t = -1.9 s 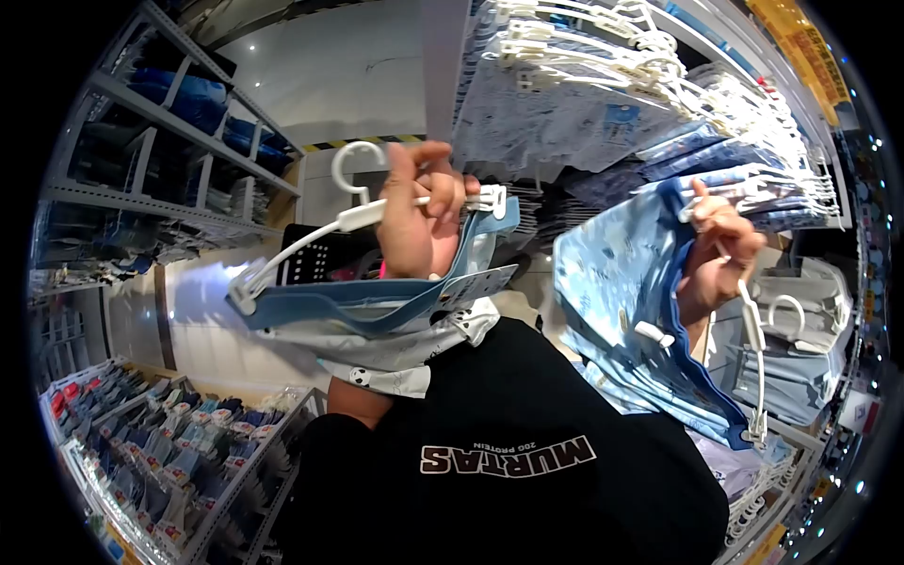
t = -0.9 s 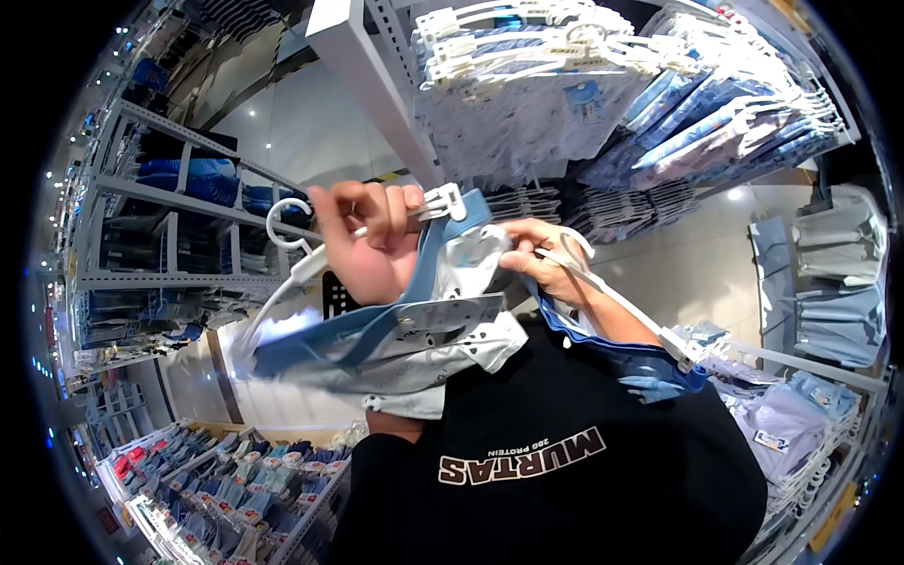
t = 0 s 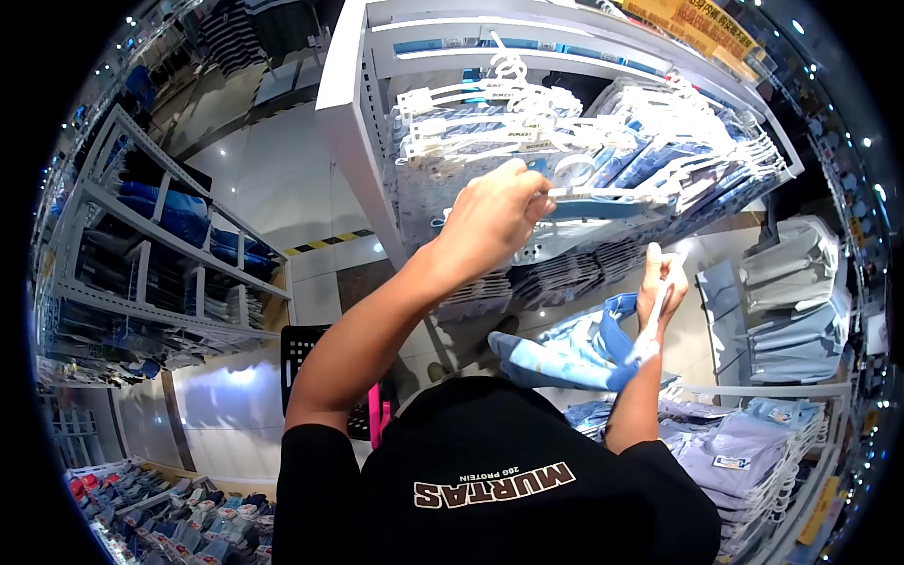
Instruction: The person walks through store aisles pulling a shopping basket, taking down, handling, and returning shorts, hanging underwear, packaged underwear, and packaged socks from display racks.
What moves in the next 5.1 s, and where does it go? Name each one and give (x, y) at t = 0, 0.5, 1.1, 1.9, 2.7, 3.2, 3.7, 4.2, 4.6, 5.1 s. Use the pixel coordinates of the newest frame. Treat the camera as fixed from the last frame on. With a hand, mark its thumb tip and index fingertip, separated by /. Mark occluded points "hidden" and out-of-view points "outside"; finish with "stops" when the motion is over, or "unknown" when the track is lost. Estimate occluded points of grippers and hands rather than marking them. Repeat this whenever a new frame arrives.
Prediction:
white panda-print underwear on hanger: (565, 219) (548, 180) hidden hidden hidden hidden hidden hidden hidden hidden
blue patterned underwear on hanger: (579, 350) (520, 260) (463, 231) (456, 237) (456, 237) (456, 237) (456, 237) hidden hidden hidden
black shopping basket with pink handle: (325, 374) (325, 374) (311, 389) (304, 416) (305, 415) (304, 428) (281, 431) (249, 444) (221, 458) (199, 450)
left hand: (548, 206)/(543, 192) (506, 176)/(510, 157) (373, 366)/(362, 359) (378, 410)/(374, 412) (345, 386)/(340, 391) (326, 393)/(321, 400) (305, 422)/(302, 428) (260, 447)/(258, 452) (225, 455)/(226, 459) (212, 454)/(212, 457)
right hand: (652, 245)/(653, 272) (603, 190)/(618, 206) (558, 193)/(576, 168) (361, 375)/(355, 376) (329, 378)/(326, 378) (311, 387)/(310, 385) (295, 413)/(288, 409) (255, 438)/(249, 432) (219, 448)/(216, 442) (204, 445)/(202, 442)

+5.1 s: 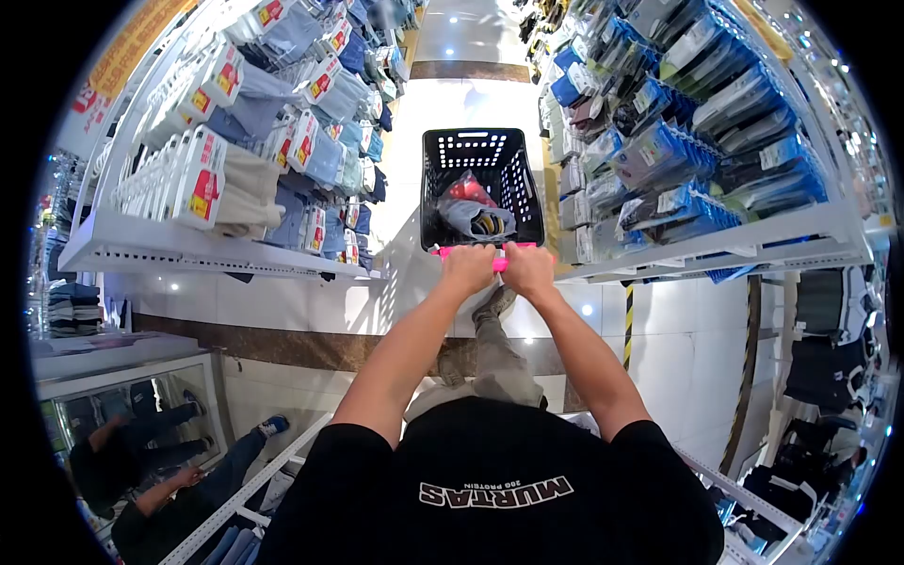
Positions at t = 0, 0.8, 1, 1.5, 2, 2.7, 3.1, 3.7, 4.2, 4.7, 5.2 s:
black shopping basket with pink handle: (480, 191) (477, 137) (477, 131) (476, 116) (476, 101) (479, 88) stops
black socks in blue package: hidden (661, 204) (661, 204) (661, 204) (661, 204) (661, 204) (661, 204) (661, 204) (657, 192) (623, 148) (600, 117)
left hand: (492, 266)/(487, 260) (485, 147)/(480, 146) (487, 125)/(481, 122) (484, 100)/(483, 94) (484, 79)/(482, 72) (502, 57)/(505, 43) (524, 155)/(526, 157) (517, 139)/(513, 143) (517, 108)/(515, 112) (539, 114)/(539, 121) (567, 113)/(553, 120)
right hand: (508, 260)/(513, 256) (495, 155)/(502, 147) (498, 129)/(504, 123) (494, 99)/(502, 92) (502, 74)/(507, 62) (597, 183)/(597, 187) (665, 188)/(679, 215) (667, 195)/(687, 236) (662, 205)/(673, 227) (641, 165)/(643, 172) (635, 140)/(623, 140)

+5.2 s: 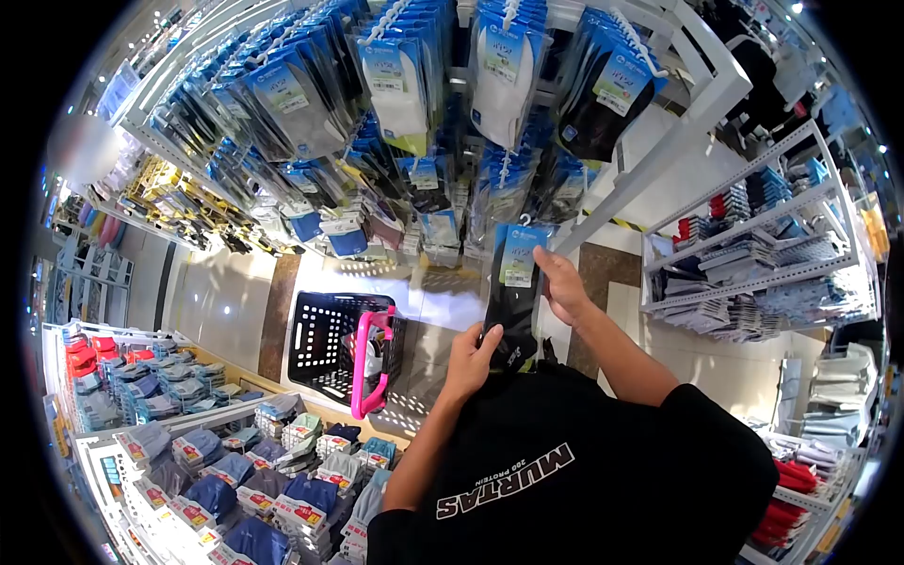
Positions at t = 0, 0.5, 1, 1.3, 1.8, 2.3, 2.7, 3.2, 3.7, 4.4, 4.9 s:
black shopping basket with pink handle: (346, 349) (346, 349) (337, 342) (334, 341) (337, 343) (334, 342) (332, 343) (338, 342) (352, 334) (360, 332) (353, 330)
black socks in blue package: (514, 292) (583, 251) (557, 205) (571, 197) stops
gray socks in blue package: (497, 202) (497, 202) (497, 202) (497, 202) (497, 202) (490, 215) (497, 245) (478, 263) (507, 270) (569, 252) (530, 215)
left hand: (499, 327)/(499, 340) (424, 327)/(425, 321) (364, 316)/(354, 320) (367, 315)/(360, 321) (370, 313)/(362, 322) (369, 314)/(363, 323) (371, 315)/(365, 323) (375, 316)/(364, 326) (371, 314)/(358, 330) (363, 309)/(350, 327) (360, 310)/(346, 326)
right hand: (536, 250)/(522, 257) (598, 231)/(593, 228) (575, 203)/(581, 216) (548, 240)/(554, 250) (506, 194)/(536, 175) (501, 211)/(512, 219) (509, 222)/(512, 229) (485, 239)/(487, 241) (524, 238)/(525, 244) (557, 213)/(535, 220) (546, 192)/(544, 198)

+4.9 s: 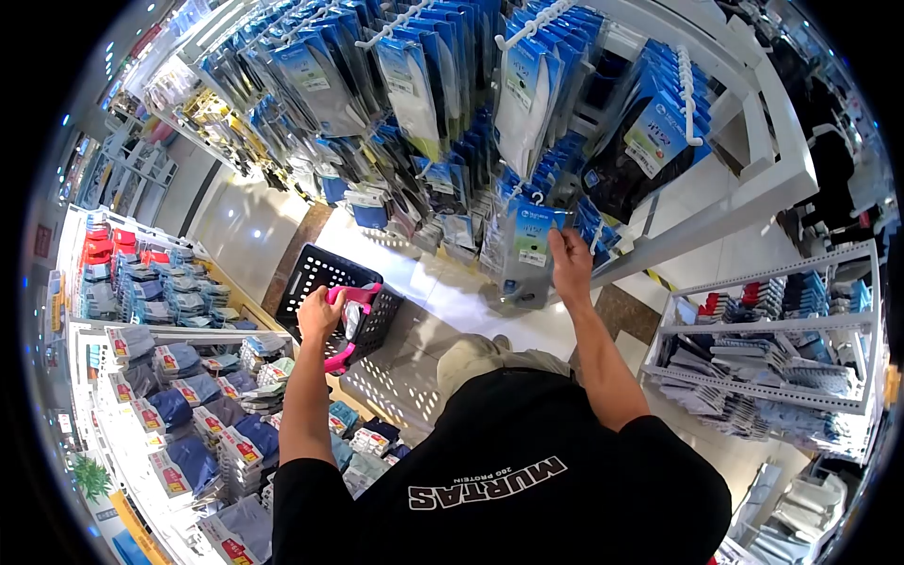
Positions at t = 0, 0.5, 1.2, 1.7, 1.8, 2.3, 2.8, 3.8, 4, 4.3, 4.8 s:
gray socks in blue package: (531, 251) (529, 255) (506, 233) stops
black socks in blue package: (638, 155) (638, 155) (638, 155) (638, 155) (638, 155) (626, 163) (626, 218) (655, 257) (642, 271) (659, 216) (647, 157)
left hand: (342, 291)/(326, 302) (344, 288)/(329, 299) (354, 299)/(337, 309) (352, 301)/(339, 308) (353, 303)/(339, 309) (355, 299)/(341, 305) (400, 227)/(408, 224) (526, 292)/(528, 288) (515, 305)/(516, 303) (509, 350)/(507, 346) (522, 367)/(523, 362)
right hand: (550, 235)/(549, 240) (542, 242)/(551, 242) (560, 262)/(563, 245) (635, 203)/(696, 191) (636, 201)/(686, 188) (619, 194)/(622, 179) (618, 262)/(615, 239) (652, 260)/(620, 282) (649, 255)/(617, 278) (667, 229)/(665, 238) (635, 201)/(652, 194)

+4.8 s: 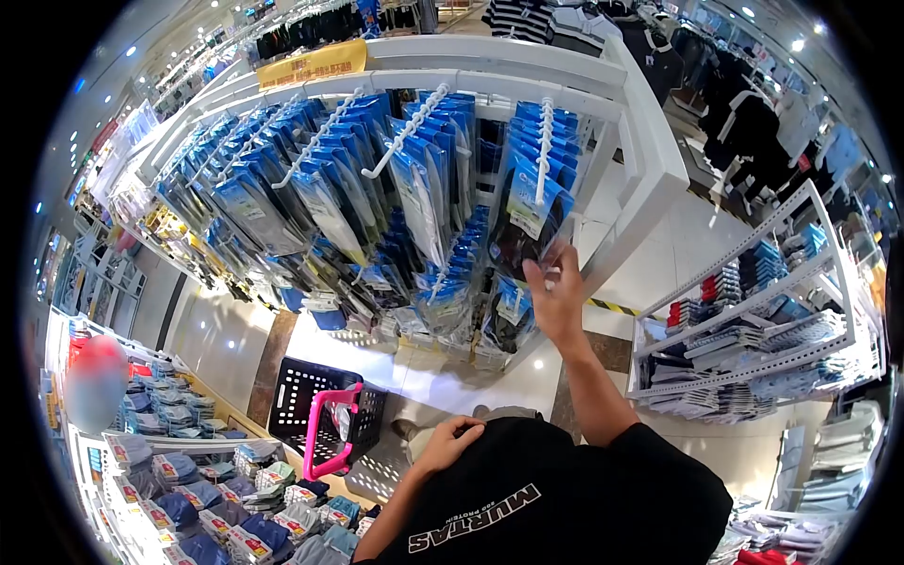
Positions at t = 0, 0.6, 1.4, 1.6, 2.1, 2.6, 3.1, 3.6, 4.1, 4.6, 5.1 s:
black shopping basket with pink handle: (328, 410) (328, 410) (328, 410) (328, 410) (328, 410) (328, 410) (328, 410) (302, 404) (278, 404) (252, 402) (241, 406)
white socks in blue package: (421, 209) (421, 209) (404, 281) (403, 326) (449, 336) (469, 314) (427, 226) (417, 204) stops
white socks in blue-green package: (329, 219) (329, 219) (329, 219) (329, 219) (329, 219) (329, 219) (329, 219) (329, 219) (329, 219) (329, 219) (319, 241)
left hand: (480, 430)/(482, 425) (462, 414)/(462, 413) (428, 395)/(423, 386) (400, 381)/(395, 366) (468, 417)/(453, 383) (444, 417)/(441, 407) (348, 404)/(348, 403) (333, 430)/(321, 428) (305, 405)/(301, 411) (287, 398)/(281, 401) (262, 384)/(254, 377)
right hand: (528, 261)/(545, 248) (433, 276)/(453, 236) (428, 310)/(416, 295) (428, 345)/(413, 335) (449, 316)/(426, 329) (464, 306)/(433, 328) (443, 233)/(443, 229) (446, 243)/(455, 223) (346, 273)/(357, 234) (334, 242)/(347, 224) (319, 250)/(323, 242)

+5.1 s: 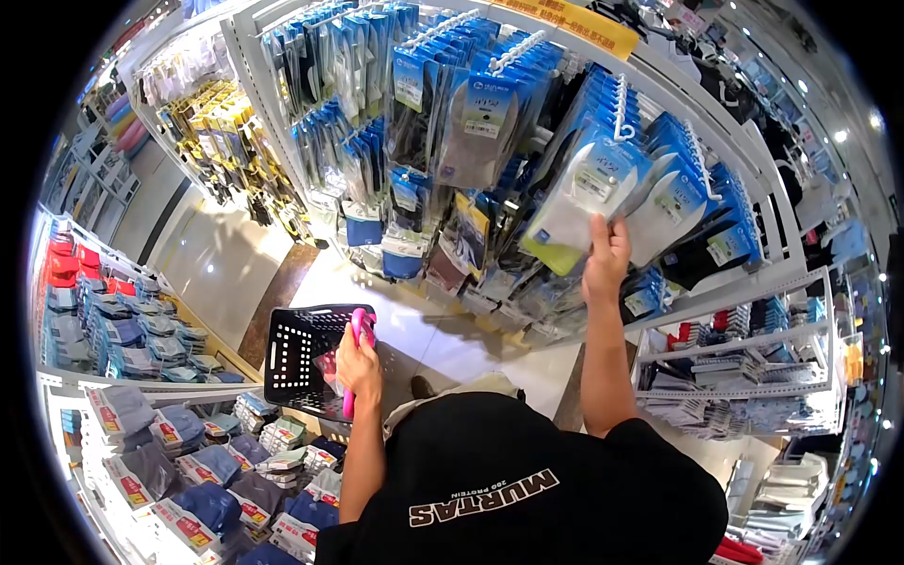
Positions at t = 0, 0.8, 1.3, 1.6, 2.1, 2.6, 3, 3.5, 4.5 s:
black shopping basket with pink handle: (318, 360) (308, 345) (308, 345) (308, 345) (307, 343) (318, 343) (324, 336) (331, 341) (331, 341)
white socks in blue-green package: (583, 202) (496, 327) (492, 335) (573, 252) (591, 184) (574, 178) stops
navy socks in blue package: hidden (512, 235) (512, 235) (512, 235) (512, 235) (512, 235) (512, 235) (522, 291) (530, 334)
left hand: (362, 335)/(348, 324) (398, 340)/(388, 324) (463, 313)/(468, 311) (366, 310)/(361, 301) (352, 335)/(339, 308) (369, 353)/(364, 327) (372, 363)/(370, 338) (411, 346)/(398, 322) (456, 372)/(454, 360)
right hand: (599, 215)/(594, 207) (490, 313)/(464, 319) (482, 323)/(464, 340) (602, 253)/(596, 249) (601, 189)/(611, 195) (556, 243)/(572, 231) (541, 256)/(550, 247) (564, 276)/(562, 270) (553, 282)/(532, 293)

